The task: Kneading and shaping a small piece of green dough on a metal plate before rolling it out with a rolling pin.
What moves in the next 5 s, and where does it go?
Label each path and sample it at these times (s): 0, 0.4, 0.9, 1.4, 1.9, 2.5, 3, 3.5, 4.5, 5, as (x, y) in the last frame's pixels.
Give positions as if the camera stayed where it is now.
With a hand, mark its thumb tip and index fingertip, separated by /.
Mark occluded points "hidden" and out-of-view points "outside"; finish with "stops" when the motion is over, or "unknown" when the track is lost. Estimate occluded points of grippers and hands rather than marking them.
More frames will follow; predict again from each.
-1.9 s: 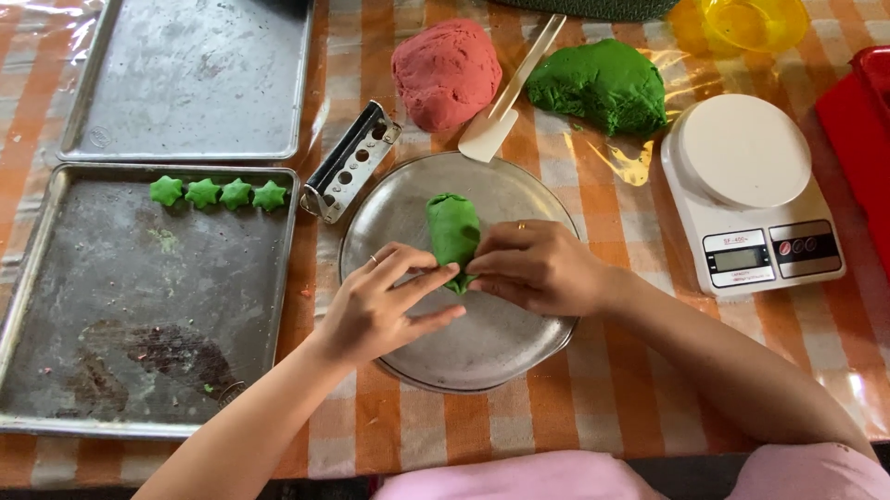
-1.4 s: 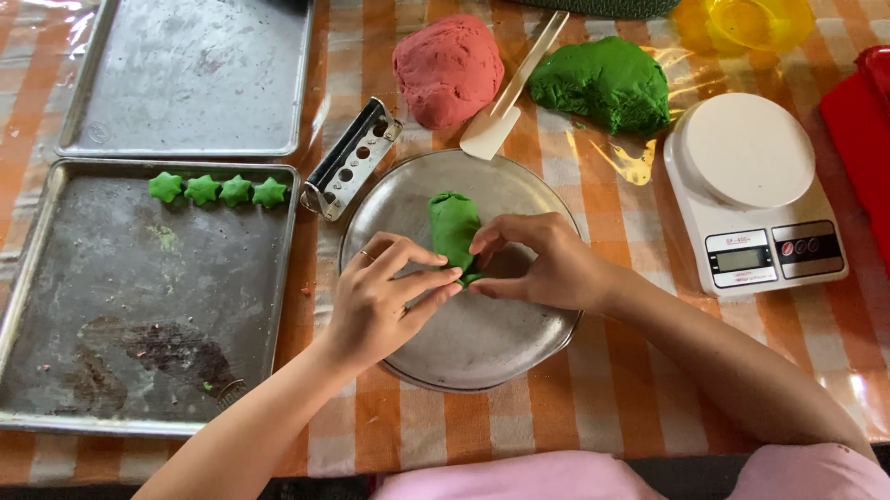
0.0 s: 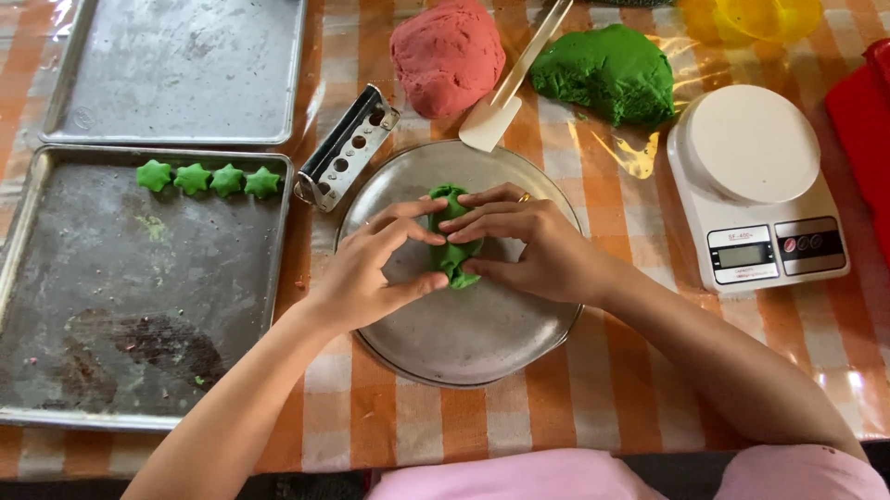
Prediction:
round metal plate: (459, 262) (459, 262) (459, 262) (459, 262) (459, 262) (459, 262) (459, 262) (459, 262) (473, 304) (472, 312)
left hand: (449, 279)/(441, 246) (452, 286)/(439, 251) (454, 287)/(436, 254) (457, 279)/(438, 249) (458, 293)/(453, 266) (460, 282)/(450, 270) (459, 267)/(468, 240) (456, 256)/(443, 217) (455, 280)/(450, 241) (463, 269)/(439, 210)
right hand: (460, 271)/(449, 244) (457, 273)/(451, 248) (470, 277)/(451, 248) (460, 276)/(451, 252) (455, 285)/(448, 260) (472, 284)/(463, 264) (475, 264)/(478, 226) (454, 260)/(456, 219) (451, 284)/(462, 225) (455, 258)/(447, 213)

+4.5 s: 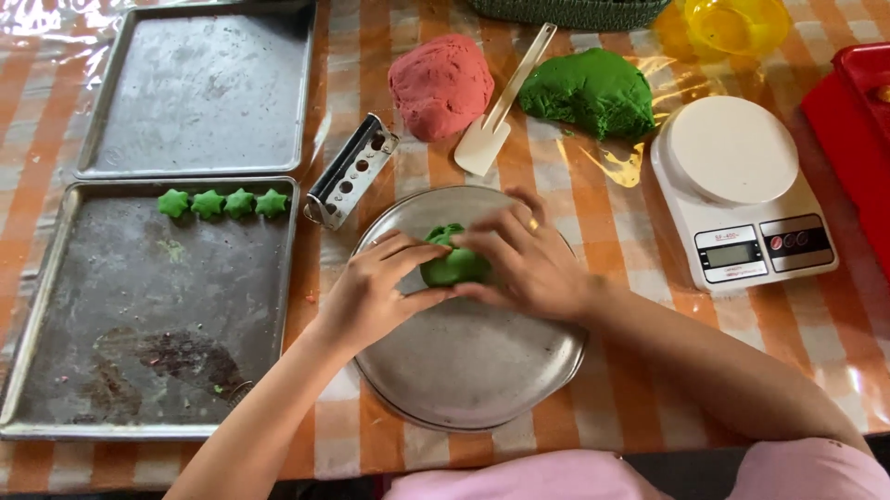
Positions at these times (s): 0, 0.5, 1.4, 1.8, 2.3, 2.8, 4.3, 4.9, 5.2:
small piece of green dough: (453, 257) (451, 246) (457, 269) (451, 298) (449, 297) (450, 288) (430, 301) (448, 316) (445, 315)
left hand: (452, 288)/(445, 251) (459, 277)/(434, 223) (468, 304)/(467, 269) (427, 270)/(423, 273) (465, 316)/(440, 277) (466, 309)/(440, 279) (459, 316)/(433, 266) (465, 310)/(449, 288) (467, 328)/(446, 291)
right hand: (448, 291)/(455, 236) (450, 267)/(441, 225) (460, 234)/(445, 225) (445, 344)/(455, 267) (446, 294)/(439, 272) (451, 292)/(445, 265) (450, 334)/(442, 234) (445, 325)/(441, 278) (440, 316)/(450, 279)

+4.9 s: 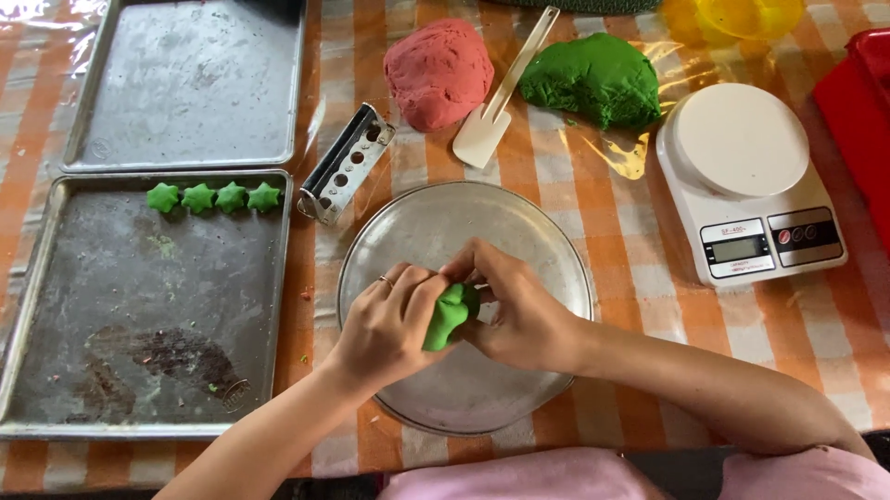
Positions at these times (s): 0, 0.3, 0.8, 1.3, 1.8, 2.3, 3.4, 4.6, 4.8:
small piece of green dough: (448, 314) (444, 313) (431, 314) (441, 321) (435, 321) (432, 344) (430, 311) (436, 299) (423, 295)
left hand: (464, 307)/(448, 285) (467, 325)/(445, 288) (467, 331)/(447, 296) (478, 341)/(452, 302) (472, 334)/(451, 299) (456, 400)/(455, 370) (452, 349)/(465, 311) (478, 351)/(471, 277) (459, 333)/(451, 274)
right hand: (445, 322)/(440, 274) (439, 314)/(450, 275) (447, 328)/(437, 284) (444, 332)/(451, 293) (444, 322)/(448, 291) (459, 399)/(406, 303) (458, 356)/(446, 320) (473, 316)/(445, 264) (459, 300)/(450, 270)

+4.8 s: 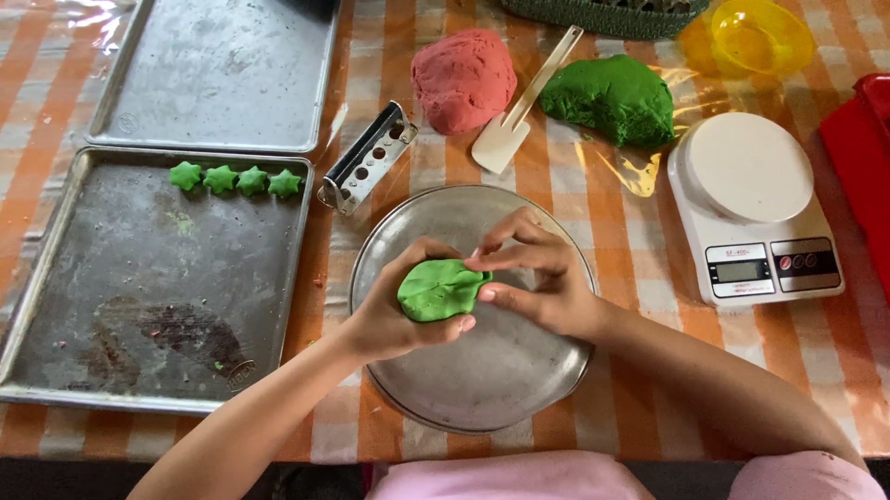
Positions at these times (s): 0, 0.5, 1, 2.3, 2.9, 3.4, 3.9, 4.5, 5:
small piece of green dough: (439, 289) (447, 337) (446, 335) (439, 288) (452, 293) (450, 294) (450, 294) (455, 297) (410, 253)
left hand: (472, 329)/(468, 271) (466, 388)/(478, 342) (450, 380)/(481, 351) (469, 352)/(455, 209) (465, 322)/(456, 209) (476, 328)/(465, 219) (471, 330)/(462, 220) (474, 331)/(466, 218) (405, 239)/(428, 213)
right hand: (475, 296)/(468, 267) (488, 352)/(477, 330) (486, 357)/(430, 288) (460, 306)/(455, 249) (434, 307)/(436, 280) (456, 301)/(459, 288) (442, 304)/(447, 292) (450, 312)/(435, 270) (441, 321)/(449, 237)

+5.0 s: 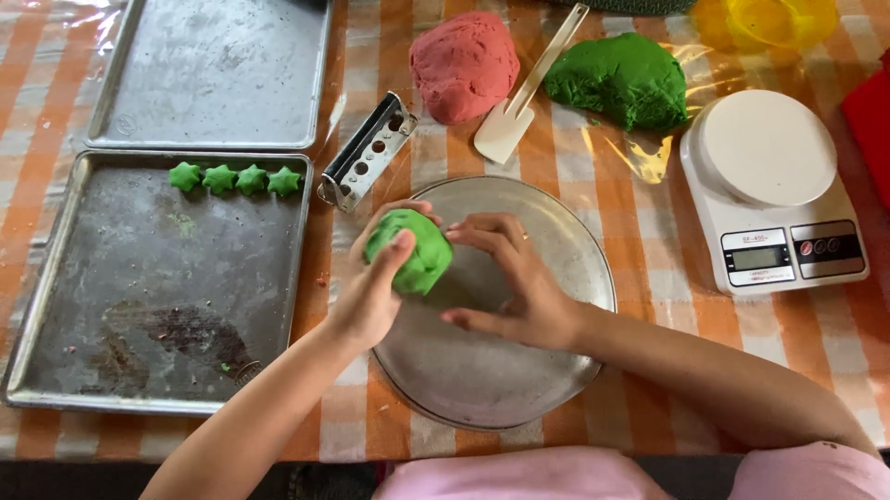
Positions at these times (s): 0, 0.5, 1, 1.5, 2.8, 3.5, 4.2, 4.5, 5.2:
small piece of green dough: (410, 251) (462, 284) (451, 306) (453, 310) (456, 276) (450, 270) (465, 267) (452, 267) (470, 282)
left hand: (405, 237)/(428, 209) (487, 329)/(462, 236) (485, 340)/(470, 266) (487, 334)/(474, 279) (463, 277)/(467, 257) (472, 290)/(465, 225) (478, 302)/(466, 240) (469, 290)/(463, 239) (464, 282)/(462, 260)
right hand: (444, 320)/(449, 234) (466, 286)/(463, 257) (487, 313)/(480, 279) (470, 305)/(479, 278) (473, 271)/(473, 254) (474, 269)/(478, 258) (475, 279)/(478, 217) (470, 285)/(468, 242) (471, 289)/(465, 264)

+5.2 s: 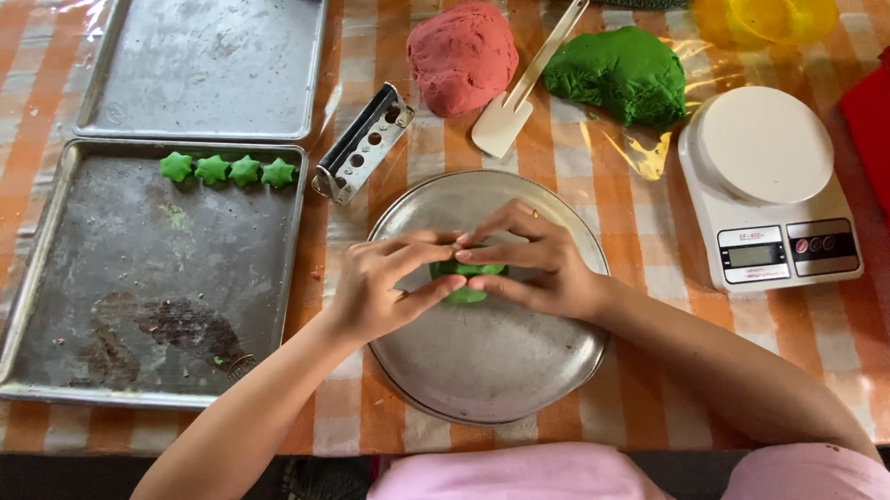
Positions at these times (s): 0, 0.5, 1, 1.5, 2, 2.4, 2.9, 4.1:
left hand: (460, 276)/(458, 254) (455, 273)/(460, 261) (453, 287)/(460, 257) (466, 298)/(471, 258) (476, 318)/(480, 251) (481, 315)/(489, 241) (460, 273)/(445, 235) (476, 319)/(483, 254)
right hand: (467, 283)/(461, 258) (468, 280)/(464, 258) (527, 232)/(495, 242) (502, 318)/(535, 276) (481, 302)/(524, 281) (493, 311)/(517, 282) (452, 324)/(447, 248) (474, 301)/(512, 291)

